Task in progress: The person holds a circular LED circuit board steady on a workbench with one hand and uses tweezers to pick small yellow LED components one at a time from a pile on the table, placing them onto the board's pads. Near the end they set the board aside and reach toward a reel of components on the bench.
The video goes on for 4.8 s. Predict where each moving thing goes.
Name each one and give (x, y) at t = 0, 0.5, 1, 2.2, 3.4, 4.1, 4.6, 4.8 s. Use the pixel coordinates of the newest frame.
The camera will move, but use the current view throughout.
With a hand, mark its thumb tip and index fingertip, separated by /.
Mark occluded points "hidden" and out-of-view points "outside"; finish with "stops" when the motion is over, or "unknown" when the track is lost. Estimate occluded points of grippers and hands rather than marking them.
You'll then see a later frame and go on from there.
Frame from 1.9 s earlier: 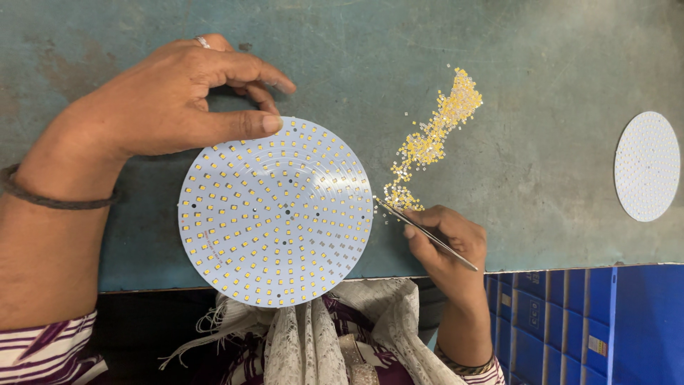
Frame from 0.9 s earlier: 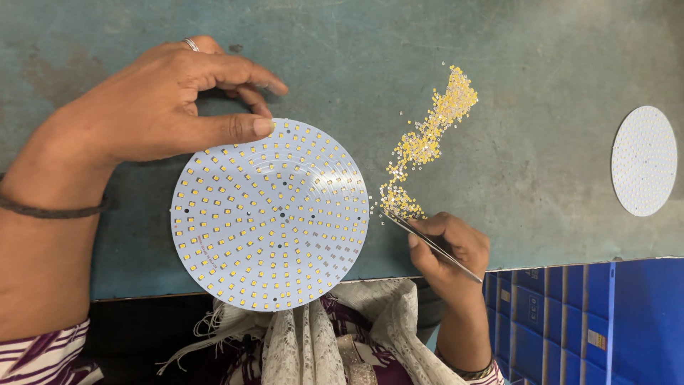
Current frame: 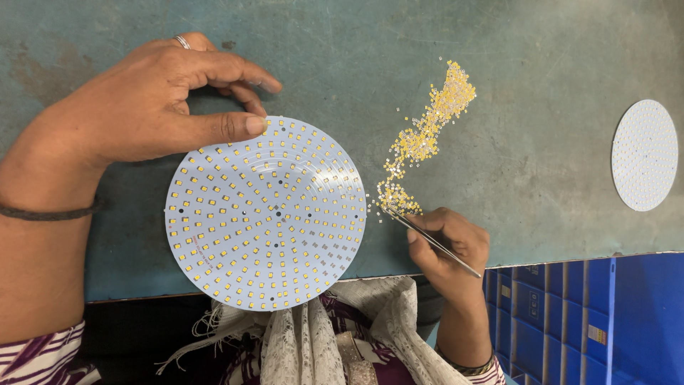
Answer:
metal tweezers: (433, 243) (398, 266) (379, 262) (427, 276) (354, 287) (426, 278) (413, 278) (423, 280)
left hand: (261, 137)/(270, 91) (268, 132)/(276, 85) (276, 131)/(279, 85) (249, 131)/(261, 88) (272, 127)/(278, 83) (244, 129)/(260, 88) stops
right hand: (410, 230)/(418, 223) (373, 256)/(383, 251) (354, 256)/(365, 249) (404, 266)/(420, 263) (330, 268)/(349, 268) (407, 261)/(420, 262) (394, 264)/(410, 261) (402, 263)/(416, 262)

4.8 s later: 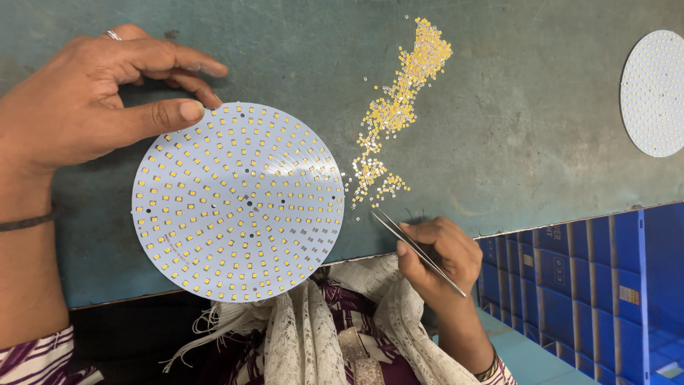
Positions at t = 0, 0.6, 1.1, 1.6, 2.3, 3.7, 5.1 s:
metal tweezers: (420, 252) (370, 262) (365, 263) (427, 238) (372, 258) (427, 262) (384, 280)
left hand: (200, 117)/(217, 72) (219, 106)/(228, 64) (220, 109)/(230, 64) (209, 116)/(223, 72) (225, 105)/(231, 61) (215, 109)/(226, 69) (222, 107)/(230, 64)
right hand: (396, 238)/(412, 235) (346, 253)/(361, 247) (342, 250)/(356, 246) (409, 221)/(418, 222) (344, 247)/(359, 241) (405, 252)/(421, 247) (359, 266)/(375, 264)

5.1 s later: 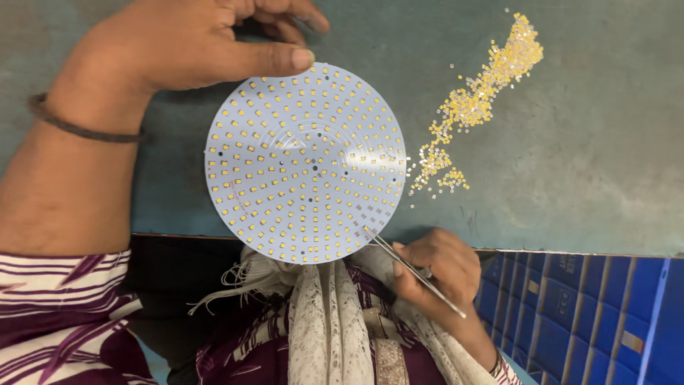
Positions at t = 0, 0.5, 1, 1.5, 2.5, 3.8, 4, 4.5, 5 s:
metal tweezers: (416, 274) (397, 289) (462, 248) (460, 245) (507, 224) (462, 246) (463, 250) (463, 245) (417, 275)
left hand: (305, 69)/(316, 27) (304, 69)/(312, 28) (284, 78)/(301, 33) (283, 78)/(300, 33) (284, 76)/(303, 32) (281, 78)/(299, 31) (282, 78)/(300, 31) (283, 78)/(300, 33) (301, 66)/(316, 29)
right hand: (393, 256)/(409, 257) (378, 269)/(392, 271) (445, 228)/(459, 234) (444, 225)/(457, 231) (498, 202)/(510, 201) (445, 227)/(459, 229) (443, 230)/(458, 233) (447, 227)/(459, 228) (395, 258)/(409, 256)

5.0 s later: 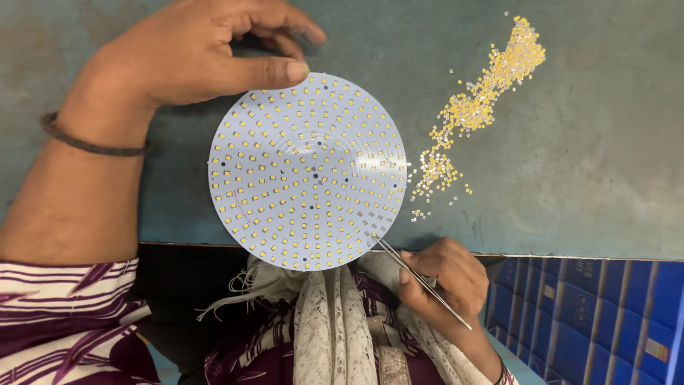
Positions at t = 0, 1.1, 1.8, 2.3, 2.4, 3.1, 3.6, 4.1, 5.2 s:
metal tweezers: (422, 281) (454, 264) (424, 280) (433, 278) (453, 273) (421, 280) (422, 279) (491, 286) (452, 278)
left hand: (300, 76)/(315, 39) (286, 82)/(304, 41) (299, 79)/(310, 40) (299, 80)/(310, 41) (298, 83)/(307, 40) (298, 78)/(311, 40) (299, 79)/(311, 38) (283, 86)/(299, 44) (284, 81)/(296, 40)
right hand: (399, 264)/(414, 262) (432, 246)/(451, 245) (400, 264)/(415, 263) (409, 258)/(422, 258) (430, 250)/(447, 253) (399, 264)/(414, 258) (399, 264)/(413, 258) (480, 274)/(478, 267) (435, 261)/(450, 262)

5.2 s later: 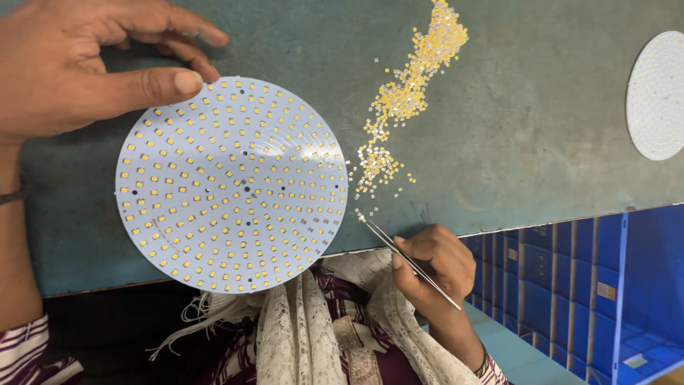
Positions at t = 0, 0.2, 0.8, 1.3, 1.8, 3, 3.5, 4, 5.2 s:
metal tweezers: (411, 263) (411, 263) (413, 270) (385, 301) (370, 297) (434, 246) (385, 276) (448, 237) (373, 262)
left hand: (199, 85)/(208, 38) (201, 83)/(210, 38) (201, 87)/(210, 37) (206, 82)/(213, 38) (207, 85)/(214, 38) (196, 96)/(212, 43) (208, 84)/(222, 38) (179, 98)/(198, 42) (211, 85)/(222, 40)
right hand: (393, 249)/(407, 247) (391, 249)/(407, 245) (386, 258)/(404, 255) (361, 281)/(372, 275) (347, 281)/(358, 275) (410, 226)/(426, 231) (360, 262)/(376, 262) (428, 217)/(442, 220) (347, 246)/(360, 247)

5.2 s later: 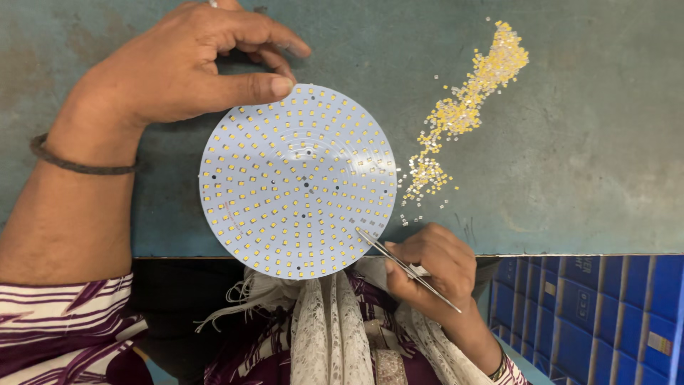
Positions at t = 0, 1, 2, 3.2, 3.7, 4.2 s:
metal tweezers: (409, 272) (487, 242) (482, 239) (429, 249) (471, 241) (456, 240)
left hand: (284, 92)/(296, 53) (272, 103)/(290, 57) (280, 104)/(295, 59) (288, 96)/(303, 51) (282, 100)/(296, 55) (282, 101)/(296, 56)
right hand: (385, 254)/(398, 256) (471, 223)/(480, 229) (460, 218)/(469, 218) (403, 244)/(413, 235) (443, 224)/(455, 221) (430, 227)/(449, 228)

